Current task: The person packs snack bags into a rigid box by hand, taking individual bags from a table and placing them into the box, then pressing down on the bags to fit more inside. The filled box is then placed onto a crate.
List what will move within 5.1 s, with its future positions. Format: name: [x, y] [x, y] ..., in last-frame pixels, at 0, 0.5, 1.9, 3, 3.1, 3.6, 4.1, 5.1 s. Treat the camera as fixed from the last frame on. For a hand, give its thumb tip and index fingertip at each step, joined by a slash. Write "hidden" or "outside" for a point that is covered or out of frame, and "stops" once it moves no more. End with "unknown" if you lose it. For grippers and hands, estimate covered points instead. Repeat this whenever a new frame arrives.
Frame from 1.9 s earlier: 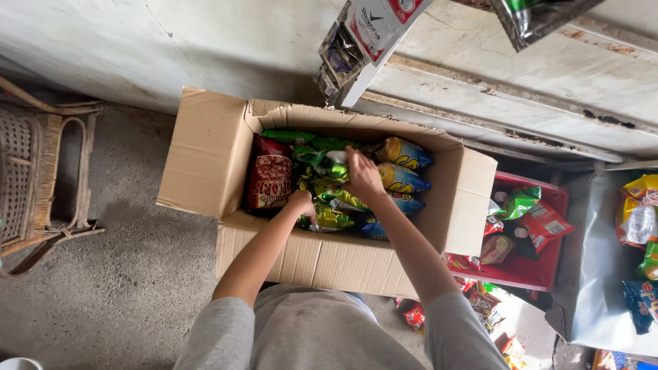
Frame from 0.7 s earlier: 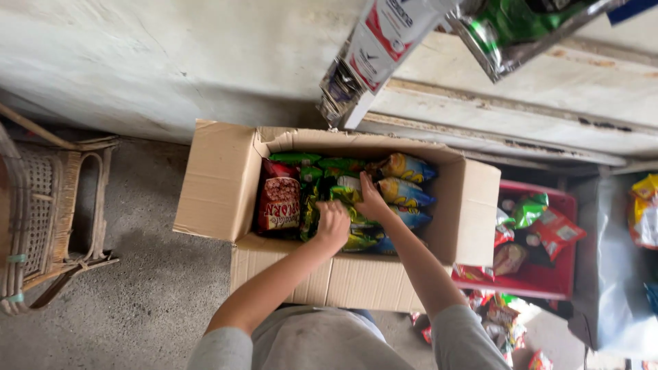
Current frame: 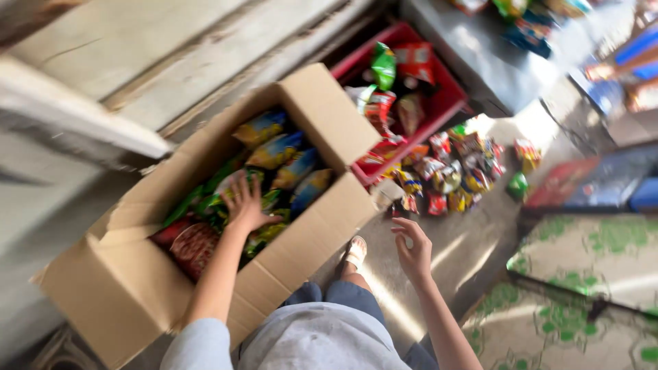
green Snacku bag: hidden hidden [382, 170] [211, 180] [209, 179] [206, 171] [206, 171] [211, 167]
green Snacku bag: [234, 187] [222, 196] stops
left hand: [280, 220]/[252, 175] [320, 206]/[308, 189] [347, 173]/[349, 174] [236, 212]/[205, 201] [260, 235]/[214, 194] [260, 242]/[247, 188] [195, 184]/[186, 187] [228, 167]/[206, 158]
right hand: [400, 236]/[394, 221] [415, 317]/[411, 301] [391, 194]/[421, 130] [220, 172]/[210, 165] [216, 169]/[206, 165] [231, 160]/[225, 142] [307, 187]/[301, 179] [296, 211]/[292, 201]

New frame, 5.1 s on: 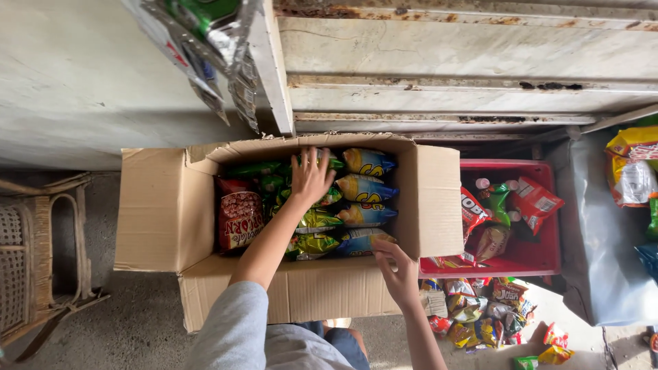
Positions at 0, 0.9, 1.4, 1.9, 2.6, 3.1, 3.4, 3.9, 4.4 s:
large yellow snack bag with red logo: [637, 146] [637, 146] [637, 146] [637, 146] [637, 146] [568, 127] [522, 159] [500, 148] [585, 201]
green Snacku bag: [324, 161] [311, 171] [311, 171] hidden hidden hidden hidden hidden hidden
left hand: [329, 166]/[316, 147] [337, 184]/[329, 157] [365, 224]/[351, 194] [495, 290]/[510, 267] [511, 238]/[527, 214] [503, 130]/[523, 93] [452, 159]/[462, 146] [425, 172]/[437, 144] [501, 214]/[520, 193]
right hand: [379, 254]/[378, 242] [389, 262]/[387, 252] [424, 323]/[432, 310] outside [389, 369]/[385, 365] [383, 330]/[380, 327] [378, 336]/[376, 334] [518, 281]/[519, 273] [528, 309]/[531, 301]

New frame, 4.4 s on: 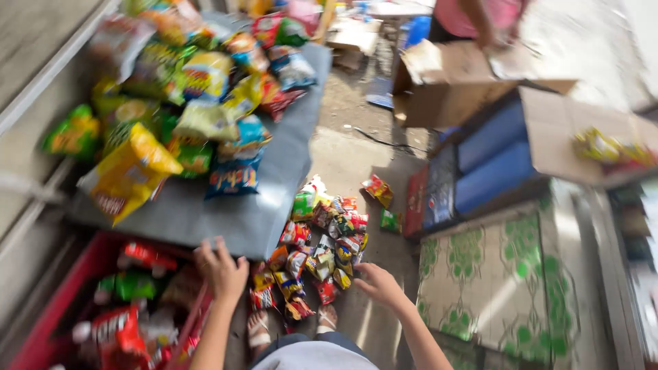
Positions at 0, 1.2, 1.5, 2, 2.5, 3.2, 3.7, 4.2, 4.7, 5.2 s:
green Snacku bag: [156, 70] [156, 70] [156, 70] [354, 60] [390, 56] [382, 62] [386, 54] [387, 89] [361, 90] [287, 130]
green Snacku bag: hidden hidden hidden hidden hidden hidden [319, 55] [316, 99] [297, 163] [297, 163]
left hand: [241, 258]/[217, 238] [297, 238]/[282, 221] [314, 255]/[299, 233] [321, 248]/[308, 226] [324, 251]/[309, 228] [319, 255]/[304, 233] [312, 252]/[299, 230] [313, 247]/[303, 225] [327, 253]/[313, 230] [353, 275]/[336, 254]
right hand: [355, 284]/[353, 269] [335, 162]/[332, 159] [306, 93]/[320, 81] [388, 6]/[386, 2] [354, 74]/[355, 57] [339, 69]/[339, 75] [345, 56]/[342, 62] [340, 100]/[340, 96] [300, 103]/[302, 98] [276, 78]/[277, 79]

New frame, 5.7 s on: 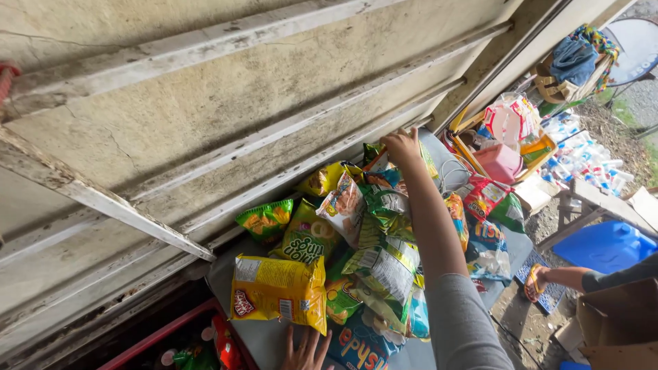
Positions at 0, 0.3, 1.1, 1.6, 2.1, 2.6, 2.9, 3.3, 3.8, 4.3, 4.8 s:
green Snacku bag: [389, 209] [389, 209] [389, 209] [476, 217] outside outside outside outside outside outside outside
green Snacku bag: [389, 267] [389, 267] [389, 267] [373, 245] outside outside hidden hidden outside outside outside
green Snacku bag: [374, 153] [405, 150] [483, 233] [575, 307] outside outside outside outside outside outside outside
left hand: [332, 360]/[328, 332] [330, 365]/[328, 326] [322, 353]/[332, 328] [346, 223]/[349, 216] outside outside outside outside outside outside outside
right hand: [390, 155]/[380, 140] [419, 146]/[419, 134] [421, 198]/[428, 173] [454, 233]/[457, 224] outside outside outside outside outside outside outside

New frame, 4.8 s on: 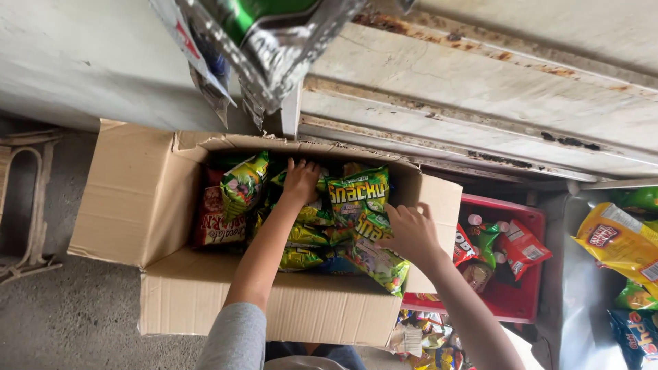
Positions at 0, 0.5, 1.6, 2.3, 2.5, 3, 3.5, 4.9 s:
green Snacku bag: [378, 252] [353, 242] [311, 140] [316, 148] [322, 148] [306, 149] [297, 152] [304, 154]
green Snacku bag: [308, 180] [305, 181] [305, 170] [308, 172] [318, 170] [313, 175] [305, 174] [303, 178]
left hand: [314, 193]/[316, 170] [315, 195]/[316, 168] [319, 180]/[325, 169] [316, 177]/[324, 163] [324, 179]/[314, 154] [338, 205]/[324, 164] [337, 212]/[334, 176] [336, 210]/[325, 176]
right hand: [373, 243]/[385, 203] [383, 250]/[365, 197] [325, 141]/[324, 130] [337, 158]/[331, 145] [338, 158]/[330, 142] [326, 159]/[311, 134] [323, 149]/[314, 138] [327, 161]/[317, 144]

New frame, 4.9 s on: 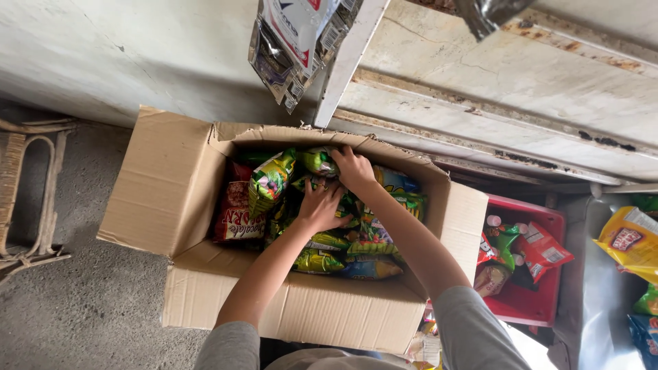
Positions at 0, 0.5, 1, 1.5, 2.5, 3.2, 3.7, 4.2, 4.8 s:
red chocolate popcorn bag: [239, 209] [239, 209] [239, 209] [239, 209] [239, 209] [239, 209] hidden hidden [340, 225]
green Snacku bag: [270, 181] [270, 181] [270, 181] [270, 181] [270, 181] [269, 187] [255, 230] [133, 315] [211, 266]
green Snacku bag: [382, 224] [382, 224] [382, 224] [382, 224] [364, 234] [349, 189] [238, 200] [84, 261] [173, 214]
left hand: [349, 219]/[339, 184] [350, 221]/[343, 186] [328, 261]/[338, 201] [312, 263]/[336, 206] [295, 214]/[287, 218] [259, 199]/[249, 187] [235, 230]/[228, 235] [108, 322]/[103, 315] [178, 264]/[175, 256]
right hand: [343, 169]/[333, 151] [332, 165]/[332, 164] [341, 171]/[336, 158] [320, 182]/[302, 165] [370, 244]/[368, 198] [364, 209]/[386, 181] [275, 216]/[275, 195] [256, 194]/[250, 189] [332, 229]/[353, 216]

